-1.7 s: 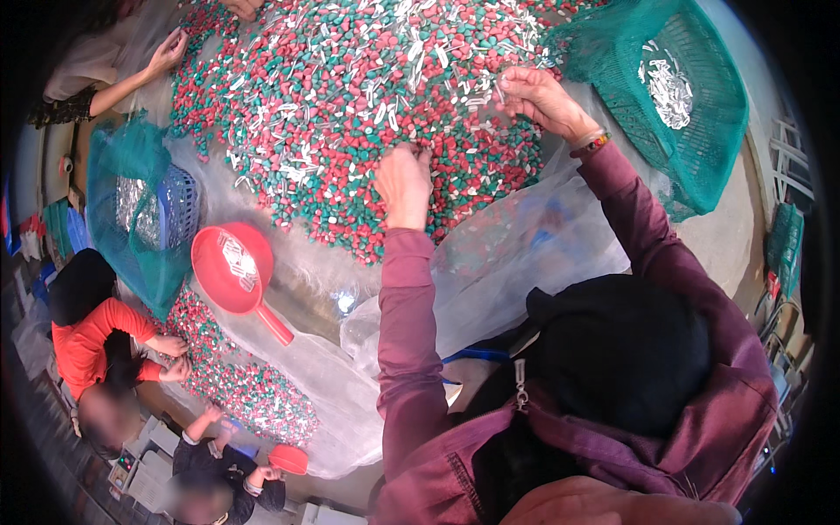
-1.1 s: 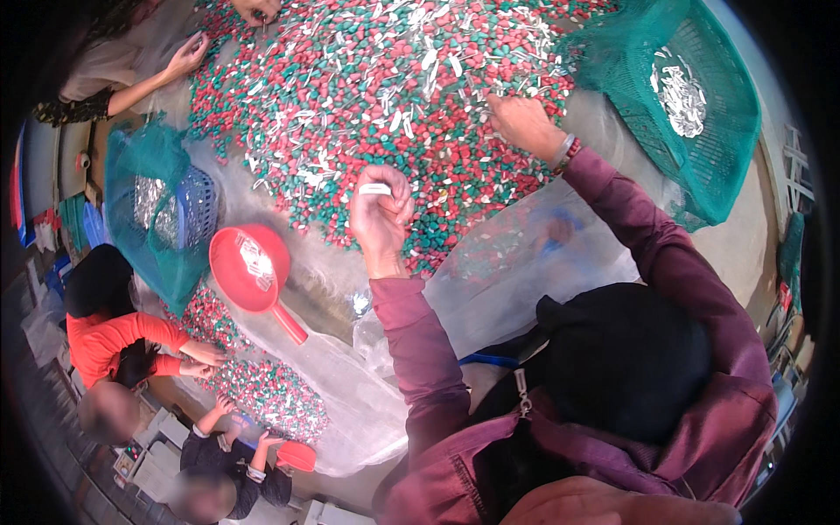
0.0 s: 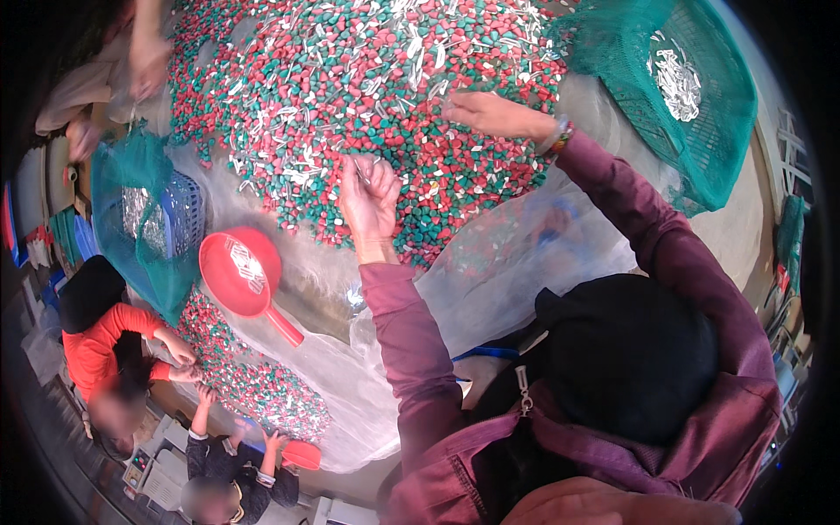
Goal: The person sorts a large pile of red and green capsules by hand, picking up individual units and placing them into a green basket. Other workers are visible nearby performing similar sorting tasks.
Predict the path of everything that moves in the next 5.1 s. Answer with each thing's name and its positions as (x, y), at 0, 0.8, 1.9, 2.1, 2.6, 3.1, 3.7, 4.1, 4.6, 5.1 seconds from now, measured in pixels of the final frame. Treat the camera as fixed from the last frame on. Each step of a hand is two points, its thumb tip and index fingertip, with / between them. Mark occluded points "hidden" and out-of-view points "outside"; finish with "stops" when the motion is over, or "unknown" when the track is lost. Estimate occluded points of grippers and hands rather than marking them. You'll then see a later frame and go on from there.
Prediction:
bunch of small silver metal clips: (366, 181) hidden hidden hidden (387, 152) (390, 119) hidden hidden hidden (376, 191)
left hand: (348, 154)/(368, 173) (389, 96)/(381, 115) (431, 127)/(427, 119) (445, 124)/(444, 108) (380, 136)/(394, 141) (423, 106)/(423, 104) (449, 107)/(439, 103) (461, 111)/(467, 102) (463, 116)/(454, 114) (372, 167)/(376, 158)
right hand: (444, 114)/(446, 109) (452, 103)/(459, 95) (506, 107)/(506, 96) (503, 106)/(501, 100) (494, 108)/(495, 100) (478, 91)/(490, 91) (486, 95)/(495, 85) (514, 62)/(509, 71) (544, 73)/(559, 71) (448, 126)/(431, 101)

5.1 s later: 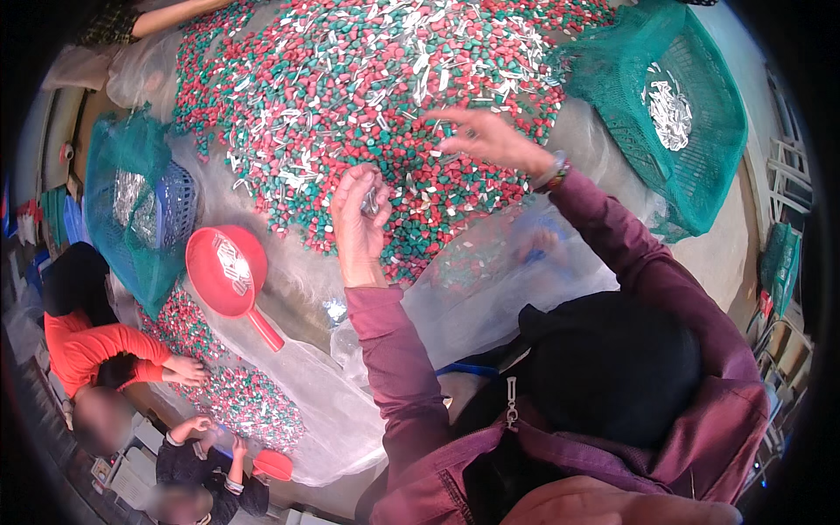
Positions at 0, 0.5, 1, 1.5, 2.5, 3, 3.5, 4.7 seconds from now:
bunch of small silver metal clips: (371, 199) (371, 204) (370, 207) (386, 205) (384, 194) (389, 210) (386, 243) hidden
bunch of small silver metal clips: hidden hidden hidden (511, 119) (441, 133) hidden hidden hidden
left hand: (369, 175)/(373, 167) (448, 159)/(440, 153) (393, 194)/(388, 192) (390, 178)/(401, 167) (342, 188)/(358, 165) (361, 190)/(368, 173) (355, 230)/(369, 235) (318, 187)/(280, 167)
right hand: (446, 142)/(432, 116) (465, 117)/(456, 104) (467, 123)/(460, 120) (500, 92)/(506, 117) (414, 98)/(386, 91) (385, 203)/(360, 195) (429, 121)/(408, 112) (356, 156)/(317, 149)

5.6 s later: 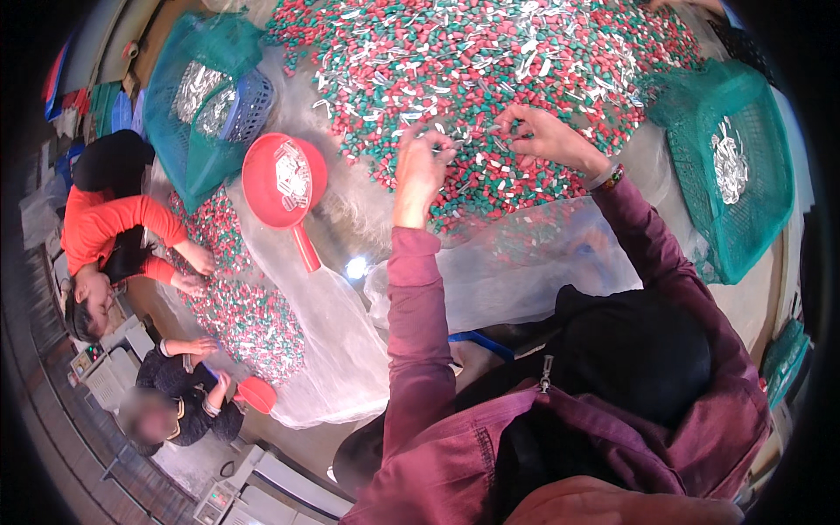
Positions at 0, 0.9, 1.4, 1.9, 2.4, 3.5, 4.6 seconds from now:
bunch of small silver metal clips: hidden hidden hidden (524, 117) hidden hidden (558, 92)
left hand: (447, 151)/(443, 143) (444, 190)/(430, 195) (440, 193)/(428, 183) (442, 177)/(443, 180) (426, 149)/(416, 149) (432, 133)/(426, 141) (452, 148)/(442, 149)
right hand: (514, 142)/(501, 130) (518, 143)/(512, 136) (499, 112)/(500, 102) (515, 104)/(511, 113) (487, 125)/(481, 112) (494, 132)/(494, 127) (556, 83)/(562, 105)

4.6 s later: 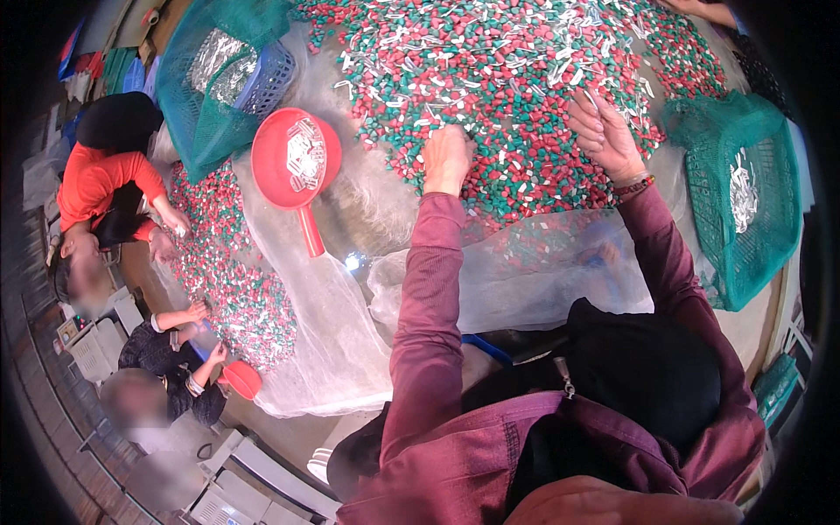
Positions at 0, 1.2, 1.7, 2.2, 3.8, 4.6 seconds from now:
bunch of small silver metal clips: hidden (476, 171) (496, 170) (521, 174) hidden hidden
bunch of small silver metal clips: (591, 101) (549, 125) (560, 130) hidden hidden hidden
left hand: (473, 145)/(463, 145) (459, 149)/(467, 143) (458, 157)/(482, 133) (482, 155)/(506, 136) (416, 126)/(416, 127) (482, 129)/(482, 131)
right hand: (590, 91)/(593, 114) (580, 93)/(527, 93) (560, 107)/(537, 102) (526, 159)/(507, 139) (455, 139)/(455, 126) (537, 126)/(529, 135)

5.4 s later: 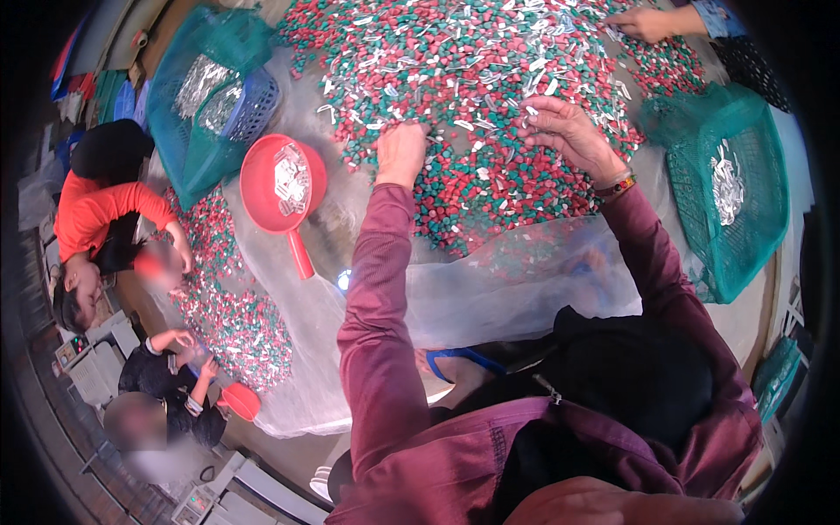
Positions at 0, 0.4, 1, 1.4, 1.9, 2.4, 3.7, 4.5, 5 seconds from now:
bunch of small silver metal clips: hidden (434, 141) (429, 142) (426, 142) (409, 149) (390, 157) (349, 183) (381, 147) (387, 140)
bunch of small silver metal clips: hidden hidden hidden hidden (567, 120) hidden hidden (531, 116) (536, 123)
left hand: (427, 139)/(421, 132) (433, 151)/(426, 161) (464, 130)/(459, 118) (423, 143)/(424, 143) (478, 125)/(480, 124) (379, 140)/(389, 130) (329, 174)/(346, 171) (389, 122)/(397, 119) (425, 128)/(415, 125)
right hand: (537, 114)/(524, 109) (512, 160)/(511, 147) (514, 116)/(518, 128) (488, 134)/(489, 127) (560, 92)/(554, 104) (486, 135)/(484, 134) (421, 132)/(427, 127) (520, 96)/(514, 101) (493, 106)/(485, 95)

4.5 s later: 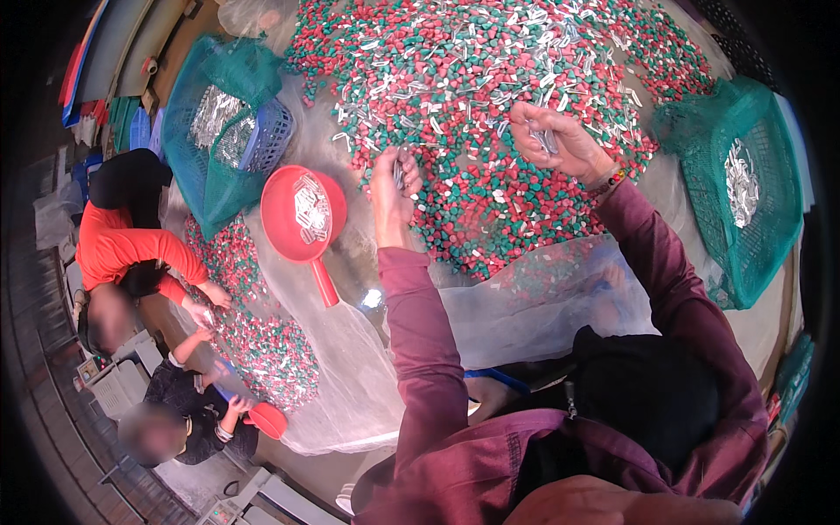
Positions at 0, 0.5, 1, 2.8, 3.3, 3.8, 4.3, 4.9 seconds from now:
bunch of small silver metal clips: (398, 175) (402, 168) (408, 162) hidden (454, 183) (488, 176) hidden hidden
bunch of small silver metal clips: (543, 138) (549, 144) (554, 149) hidden (533, 124) hidden hidden hidden
left hand: (404, 150)/(411, 146) (440, 152)/(430, 149) (392, 137)/(412, 139) (404, 151)/(411, 155) (406, 180)/(434, 159) (493, 177)/(466, 162) (484, 204)/(455, 200) (159, 168)/(172, 160)
right hand: (531, 118)/(525, 123) (505, 127)/(497, 115) (538, 134)/(537, 138) (549, 125)/(528, 123) (523, 132)/(501, 104) (481, 157)/(459, 137) (578, 96)/(556, 81) (626, 100)/(605, 80)

